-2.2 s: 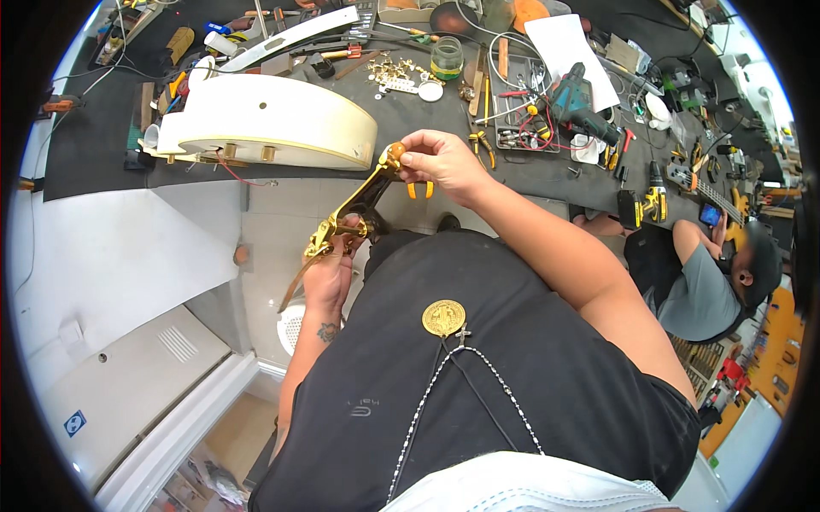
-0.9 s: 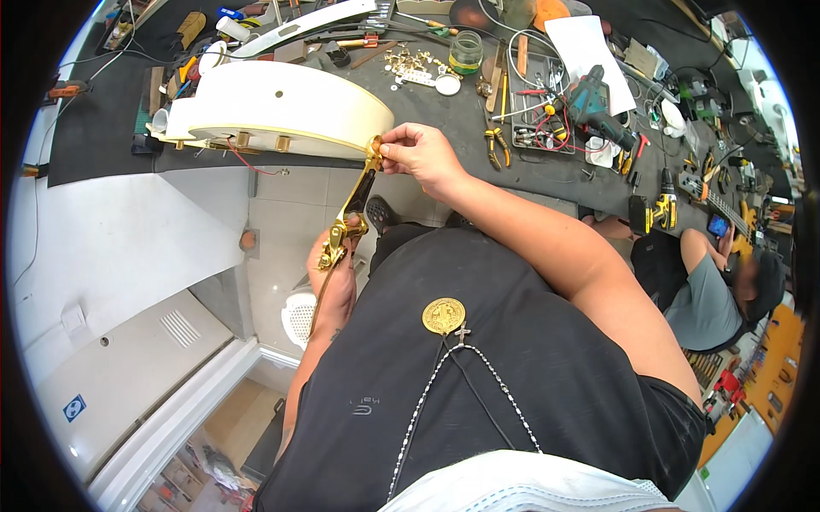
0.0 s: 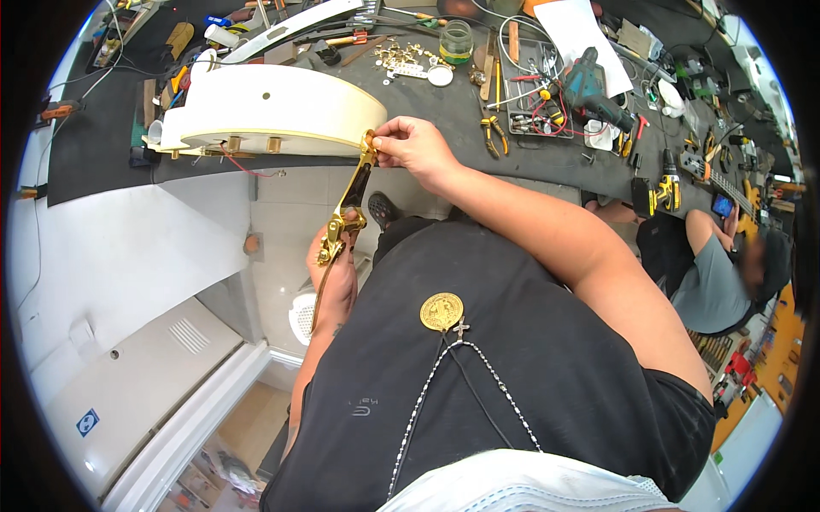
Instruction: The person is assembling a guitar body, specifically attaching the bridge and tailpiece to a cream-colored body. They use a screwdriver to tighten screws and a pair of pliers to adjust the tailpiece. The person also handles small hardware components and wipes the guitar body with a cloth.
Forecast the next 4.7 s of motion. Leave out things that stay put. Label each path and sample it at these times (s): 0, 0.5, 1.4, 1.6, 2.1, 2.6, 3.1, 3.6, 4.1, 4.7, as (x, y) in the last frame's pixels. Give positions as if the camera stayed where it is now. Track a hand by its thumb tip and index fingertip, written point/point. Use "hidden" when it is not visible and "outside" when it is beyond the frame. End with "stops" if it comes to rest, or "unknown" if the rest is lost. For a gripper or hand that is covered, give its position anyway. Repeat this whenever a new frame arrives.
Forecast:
gold vibrato tailpiece: (347, 205) (372, 212) (491, 144) (490, 135) (486, 130) (495, 135) stops
left hand: (346, 230)/(346, 215) (369, 230)/(373, 217) (475, 134)/(479, 131) (473, 120)/(475, 117) (469, 124)/(458, 111) (467, 159)/(468, 147) (532, 155)/(530, 141) unknown
right hand: (375, 140)/(376, 138) (412, 143)/(402, 143) (537, 148)/(538, 148) (520, 142)/(524, 143) (511, 138)/(515, 142) (555, 167)/(557, 167) unknown

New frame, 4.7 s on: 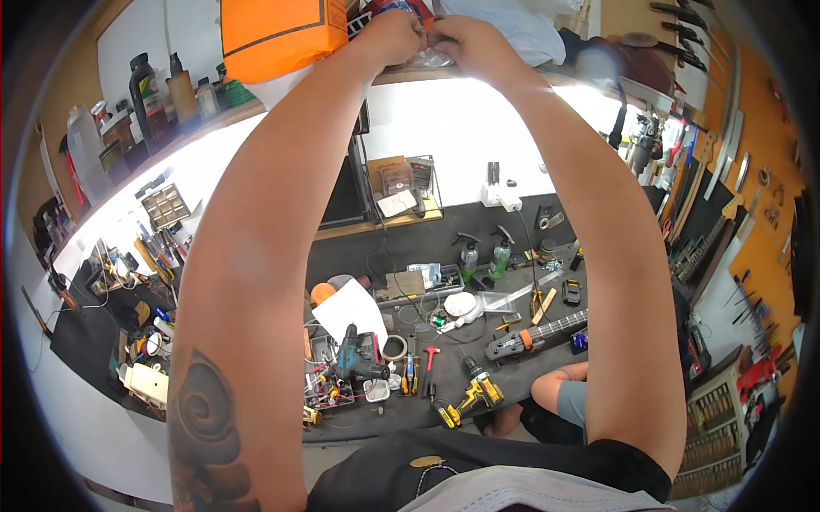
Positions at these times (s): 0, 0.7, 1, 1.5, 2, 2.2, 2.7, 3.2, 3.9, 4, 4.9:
small piece of silver foil tape: hidden hidden hidden hidden hidden hidden (459, 34) (389, 332) (274, 416) (271, 419) (269, 442)
left hand: (424, 47)/(422, 43) (424, 54)/(419, 48) (428, 58)/(421, 56) (434, 59)/(419, 51) (439, 65)/(417, 53) (435, 69)/(415, 54) (432, 39)/(422, 18) (383, 332)/(379, 322) (271, 421)/(264, 419) (268, 424)/(261, 421) (266, 440)/(254, 439)
right hand: (438, 48)/(434, 38) (438, 52)/(433, 46) (434, 51)/(433, 51) (440, 48)/(437, 49) (433, 46)/(431, 45) (438, 49)/(438, 48) (466, 23)/(459, 25) (395, 322)/(392, 305) (279, 416)/(284, 416) (273, 419)/(279, 419) (269, 442)/(277, 441)

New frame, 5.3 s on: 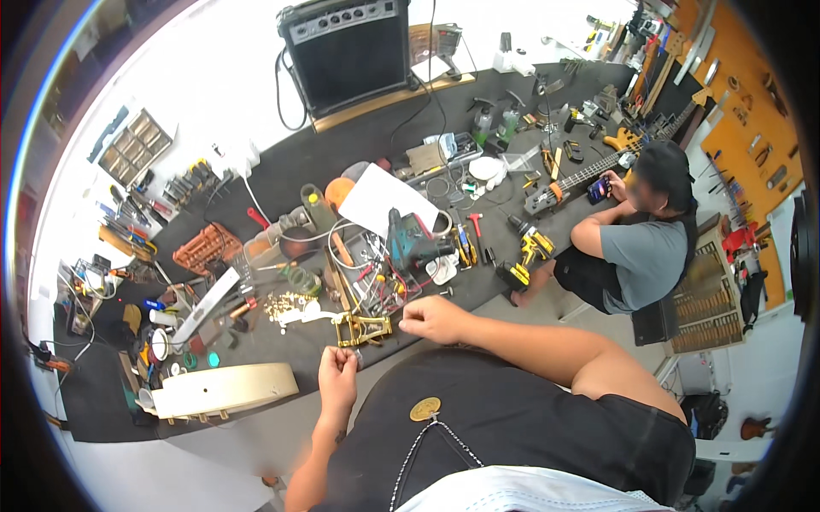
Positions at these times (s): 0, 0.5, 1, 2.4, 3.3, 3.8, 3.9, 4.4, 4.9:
small piece of silver foil tape: (357, 360) (362, 328) (354, 384) (215, 459) (205, 446) (175, 453) (168, 450) (154, 455) (146, 434)
left hand: (352, 357)/(342, 363) (356, 324)/(347, 331) (351, 385)/(346, 391) (212, 464)/(204, 460) (204, 450)/(199, 457) (172, 454)/(170, 459) (166, 450)/(165, 454) (153, 455)/(151, 457) (146, 435)/(144, 436)
right hand: (403, 326)/(408, 326) (770, 313)/(728, 424) (522, 223)/(466, 348) (325, 422)/(325, 418) (301, 384)/(305, 374) (173, 423)/(165, 422) (167, 440)/(159, 438) (120, 442)/(113, 442) (95, 367)/(95, 360)

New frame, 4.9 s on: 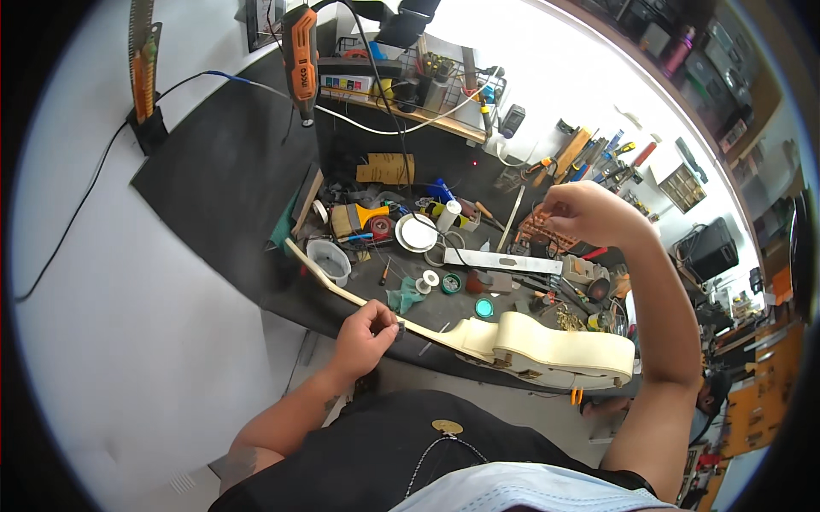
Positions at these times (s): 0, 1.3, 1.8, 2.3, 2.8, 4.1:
small piece of silver foil tape: (400, 329) (410, 330) (411, 321) (419, 326) (412, 321) (579, 445)
left hand: (396, 328)/(387, 327) (409, 327)/(401, 325) (410, 319)/(402, 315) (418, 322)/(412, 318) (409, 316)/(404, 312) (577, 441)/(579, 438)
right hand: (554, 224)/(555, 218) (498, 452)/(502, 453) (471, 464)/(471, 464) (461, 448)/(462, 447) (458, 448)/(458, 451) outside

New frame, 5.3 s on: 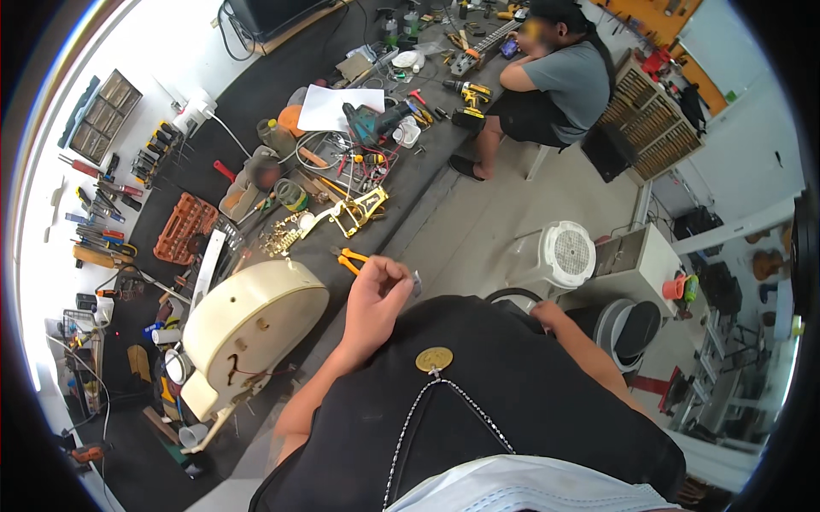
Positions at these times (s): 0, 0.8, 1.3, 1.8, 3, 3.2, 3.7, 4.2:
small piece of silver foil tape: (415, 283) (417, 177) (386, 142) (400, 122) (409, 112) (407, 110) (404, 119) (399, 117)
left hand: (407, 282)/(398, 278) (412, 179)/(403, 177) (378, 142)/(370, 141) (397, 123)/(389, 122) (404, 113)/(398, 112) (401, 110)/(396, 110) (398, 116)/(391, 115) (393, 117)/(387, 115)
right hand: (530, 313)/(532, 316) (474, 222)/(475, 220) (442, 166)/(441, 166) (439, 183)/(431, 172) (432, 181)/(427, 184) (422, 178)/(423, 184) (432, 177)/(425, 179) (431, 193)/(425, 196)

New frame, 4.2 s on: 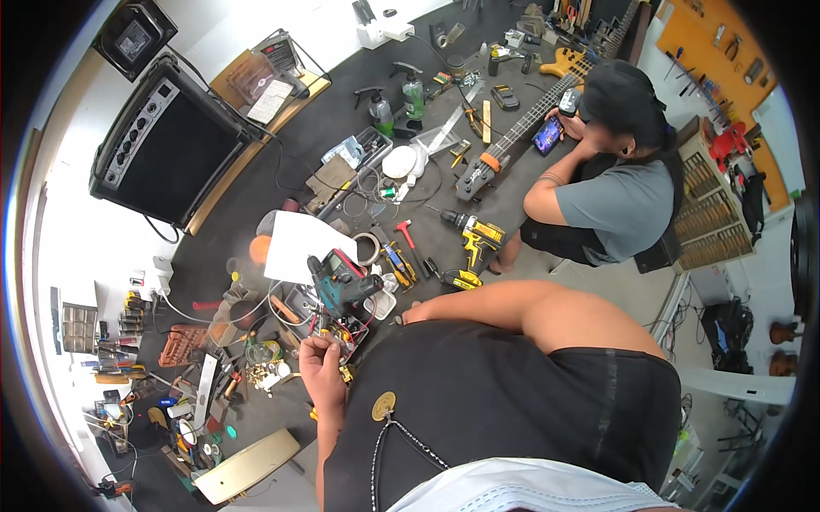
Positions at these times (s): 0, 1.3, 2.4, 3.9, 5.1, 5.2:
small piece of silver foil tape: (341, 346) hidden outside (262, 503) outside outside
left hand: (334, 345)/(326, 346) (348, 339)/(343, 339) outside (259, 502)/(257, 500) outside outside
right hand: (413, 340)/(409, 335) (418, 309)/(414, 298) (421, 351)/(423, 327) (401, 377)/(405, 371) (367, 426)/(371, 419) (373, 427)/(377, 419)

